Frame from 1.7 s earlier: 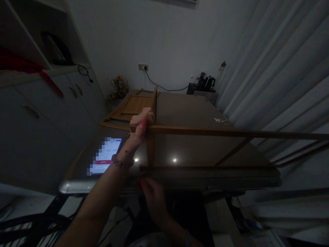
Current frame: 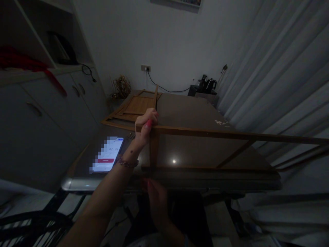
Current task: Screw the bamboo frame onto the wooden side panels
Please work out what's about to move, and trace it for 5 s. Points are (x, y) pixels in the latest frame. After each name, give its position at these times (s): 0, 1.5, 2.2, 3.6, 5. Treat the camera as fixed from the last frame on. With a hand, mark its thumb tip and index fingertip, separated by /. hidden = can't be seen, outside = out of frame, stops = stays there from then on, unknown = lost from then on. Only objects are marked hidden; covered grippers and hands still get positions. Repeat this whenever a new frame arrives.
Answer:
long bamboo frame: (224, 134) (220, 135) (220, 140) (223, 139) (218, 137)
left hand: (150, 122)/(151, 128) (152, 125)/(154, 132) (155, 131)/(157, 138) stops
right hand: (150, 182)/(141, 181) (147, 187)/(143, 181) (155, 191)/(148, 188) (149, 197)/(148, 194) (146, 193)/(146, 189)

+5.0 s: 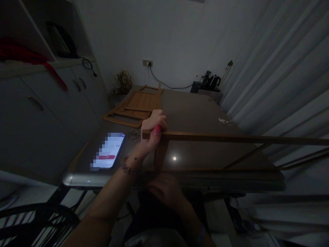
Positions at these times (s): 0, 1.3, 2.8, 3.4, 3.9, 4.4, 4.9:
long bamboo frame: (230, 138) (232, 137) (229, 132) (228, 131) (211, 131) (208, 129) (206, 131)
left hand: (159, 129)/(160, 135) (158, 122)/(159, 129) (158, 123)/(168, 126) (136, 134)/(134, 116) (153, 169)/(155, 168) (151, 170)/(152, 169) (153, 168)/(153, 167)
right hand: (147, 191)/(148, 187) (150, 184)/(146, 182) (182, 181)/(177, 179) (194, 151)/(184, 155) (165, 130)/(156, 121) stops

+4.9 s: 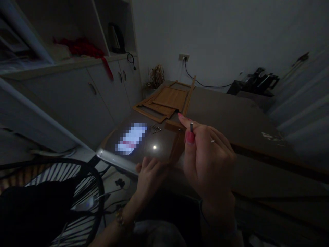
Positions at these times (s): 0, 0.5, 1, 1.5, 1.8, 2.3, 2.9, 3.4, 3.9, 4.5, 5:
long bamboo frame: (250, 154) (244, 154) (243, 151) (235, 153) (233, 152) (231, 151) (229, 150) (231, 150) (229, 150) (228, 149) (231, 151)
right hand: (188, 135)/(179, 123) (187, 135)/(179, 124) (186, 134)/(179, 126) (184, 134)/(179, 127) (184, 134)/(178, 129) (183, 134)/(178, 129) (183, 135)/(177, 132) (183, 135)/(178, 135) (183, 134)/(177, 135) (182, 135)/(177, 131) (183, 135)/(179, 134)

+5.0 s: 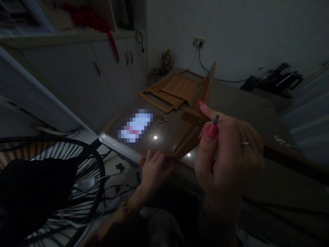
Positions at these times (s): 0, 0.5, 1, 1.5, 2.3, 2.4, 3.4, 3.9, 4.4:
long bamboo frame: (278, 157) (294, 156) (287, 158) stops
left hand: (169, 160)/(168, 159) (169, 162)/(170, 159) (170, 161)/(170, 160) (170, 163)/(169, 162) (167, 163)/(168, 164) (167, 162)/(168, 161) (165, 167)/(170, 163) (163, 168)/(168, 164) (163, 169)/(167, 165)

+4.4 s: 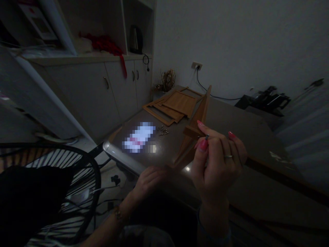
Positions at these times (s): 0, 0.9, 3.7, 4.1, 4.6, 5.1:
left hand: (162, 181)/(167, 177) (164, 136)/(163, 136) unknown

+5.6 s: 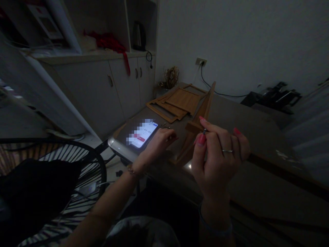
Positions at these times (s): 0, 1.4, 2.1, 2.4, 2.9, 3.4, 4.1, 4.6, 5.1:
small metal screw: (176, 138) (176, 161) (175, 158) (175, 158) hidden hidden hidden hidden hidden
left hand: (178, 139)/(176, 140) (175, 168)/(173, 167) (177, 167)/(174, 158) (175, 167)/(172, 159) (174, 168)/(172, 167) stops

